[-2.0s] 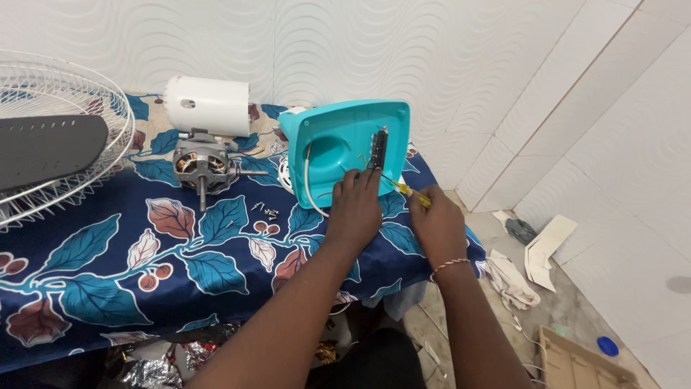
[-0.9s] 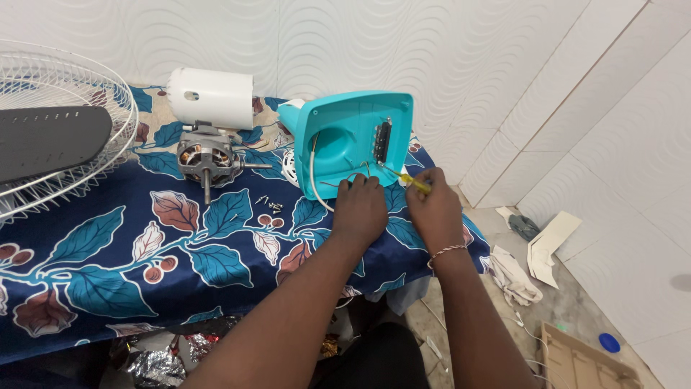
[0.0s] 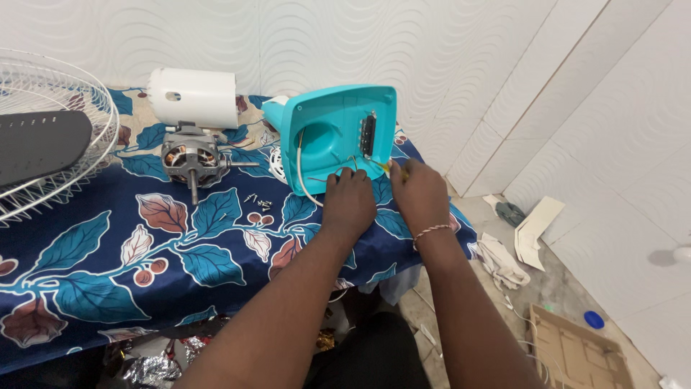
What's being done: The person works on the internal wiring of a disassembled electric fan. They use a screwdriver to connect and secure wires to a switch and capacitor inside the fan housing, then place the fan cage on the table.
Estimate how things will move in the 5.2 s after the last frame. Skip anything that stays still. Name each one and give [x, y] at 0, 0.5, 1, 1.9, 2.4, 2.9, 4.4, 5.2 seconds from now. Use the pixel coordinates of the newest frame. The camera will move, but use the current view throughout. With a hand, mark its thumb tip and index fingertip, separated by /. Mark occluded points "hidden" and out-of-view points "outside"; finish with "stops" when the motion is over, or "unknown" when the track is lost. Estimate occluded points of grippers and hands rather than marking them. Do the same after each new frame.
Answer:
yellow-handled screwdriver: [390, 169] [388, 170] [394, 174] [389, 171] [390, 168] [388, 174] hidden [366, 179]
left hand: [364, 194]/[364, 191] [363, 194]/[363, 190] [364, 195]/[364, 191] [364, 195]/[364, 192] [364, 194]/[364, 191] [364, 195]/[365, 191] [379, 182]/[376, 161] [350, 160]/[331, 141]
right hand: [392, 164]/[404, 175] [398, 166]/[408, 180] [394, 173]/[410, 173] [401, 163]/[409, 172] [401, 167]/[411, 173] [399, 171]/[400, 189] [377, 155]/[375, 151] [414, 157]/[416, 150]

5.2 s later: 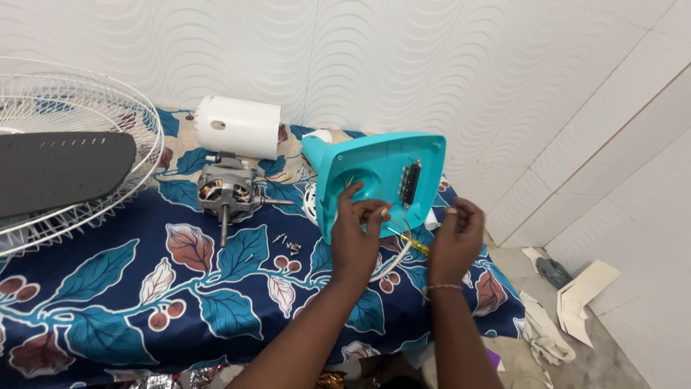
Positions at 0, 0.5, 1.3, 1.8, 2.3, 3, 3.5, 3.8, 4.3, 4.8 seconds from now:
white cylindrical capacitor: [431, 219] [431, 221] [420, 211] [392, 215] [384, 223] [373, 234] [374, 235] [370, 238] hidden hidden
left hand: [382, 210]/[363, 188] [383, 210]/[386, 198] [390, 216]/[395, 209] [377, 209]/[379, 203] [382, 220]/[386, 208] [393, 227]/[388, 203] [392, 226]/[396, 218] [398, 227]/[399, 218] [394, 223]/[395, 214] [395, 223]/[394, 220]
right hand: [452, 211]/[455, 203] [426, 230]/[436, 220] [435, 218]/[427, 208] [405, 223]/[402, 211] [389, 227]/[396, 214] [404, 221]/[406, 219] [407, 220]/[408, 220] [411, 221]/[412, 218] [409, 221]/[406, 220] [405, 222]/[407, 218]

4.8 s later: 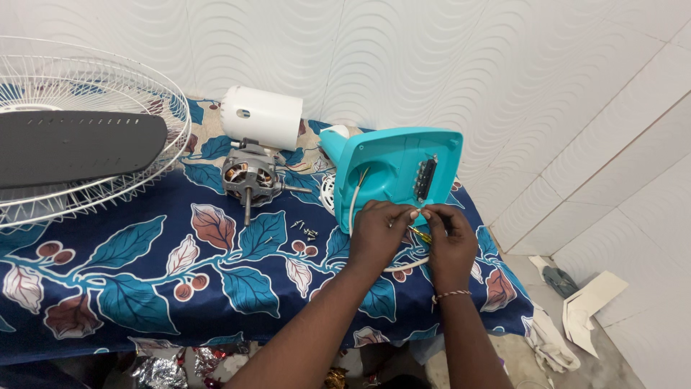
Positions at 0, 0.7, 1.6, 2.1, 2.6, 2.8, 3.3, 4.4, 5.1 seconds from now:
right hand: [426, 212]/[427, 209] [438, 207]/[435, 216] [424, 213]/[426, 214] [423, 213]/[421, 216] [428, 217]/[435, 212] [427, 216]/[431, 213] [424, 219]/[426, 219] [427, 216]/[422, 217] [412, 229]/[422, 203]

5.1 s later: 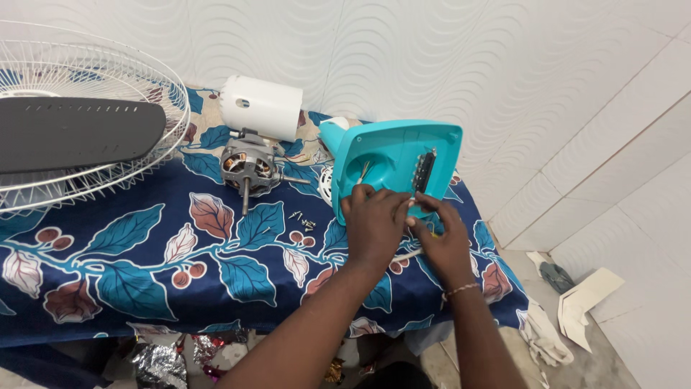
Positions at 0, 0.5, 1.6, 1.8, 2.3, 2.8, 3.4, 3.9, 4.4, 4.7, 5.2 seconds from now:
white cylindrical capacitor: [410, 221] [396, 220] [406, 207] [423, 189] [405, 177] [398, 172] [396, 179] [395, 175] [393, 168] [396, 172] [409, 187]
white electrical cable: [399, 257] [399, 257] [399, 257] [399, 257] [399, 257] [399, 257] [399, 257] [399, 257] [399, 257] [374, 254] [363, 250]
left hand: [410, 203]/[409, 197] [386, 208]/[397, 199] [393, 212]/[387, 210] [410, 191]/[403, 186] [395, 174]/[396, 170] [387, 166]/[388, 161] [394, 172]/[390, 167] [387, 168]/[385, 163] [381, 162]/[377, 162] [383, 165]/[381, 166] [397, 177]/[390, 176]
right hand: [408, 221]/[418, 194] [444, 208]/[439, 193] [492, 206]/[464, 201] [490, 206]/[463, 201] [475, 205]/[456, 203] [469, 207]/[453, 205] [442, 213]/[440, 207] [443, 213]/[444, 208] [411, 232]/[423, 229] [431, 203]/[426, 207] [439, 200]/[438, 192]

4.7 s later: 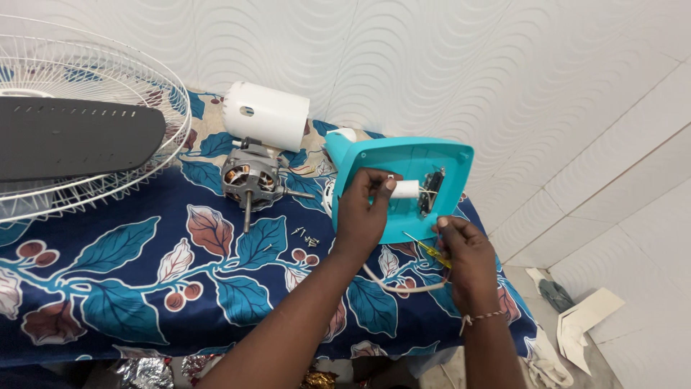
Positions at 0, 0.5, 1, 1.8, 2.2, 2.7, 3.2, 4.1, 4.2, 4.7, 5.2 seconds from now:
white cylindrical capacitor: [405, 189] [417, 204] [408, 223] [414, 247] [417, 248] [407, 245] [408, 246] [411, 245] [409, 244] stops
white electrical cable: [387, 289] [375, 291] [374, 290] [372, 290] [371, 291] [369, 291] stops
left hand: [392, 181]/[389, 181] [406, 194]/[398, 192] [430, 224]/[425, 208] [425, 224]/[435, 206] [427, 223]/[433, 208] [425, 217]/[424, 206] [420, 209]/[420, 209] [418, 207]/[422, 207] [417, 209]/[420, 209] [419, 211]/[422, 211] [417, 209]/[414, 208]
right hand: [440, 221]/[434, 224] [448, 219]/[447, 210] [433, 222]/[430, 210] [434, 217]/[437, 213] [438, 220]/[437, 211] [423, 220]/[426, 212] [420, 219]/[425, 212] [422, 218]/[424, 214] [422, 218]/[425, 214] [424, 217]/[428, 214] [416, 219]/[419, 209]

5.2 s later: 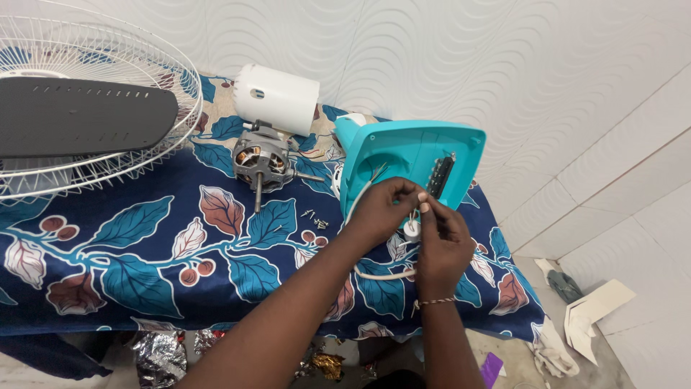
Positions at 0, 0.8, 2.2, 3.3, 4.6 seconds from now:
white cylindrical capacitor: [411, 230] [405, 228] [401, 228] [400, 230] [398, 236]
right hand: [423, 207]/[426, 196] [442, 195]/[437, 216] [433, 205]/[430, 211] [440, 199]/[433, 209] [435, 207]/[424, 213]

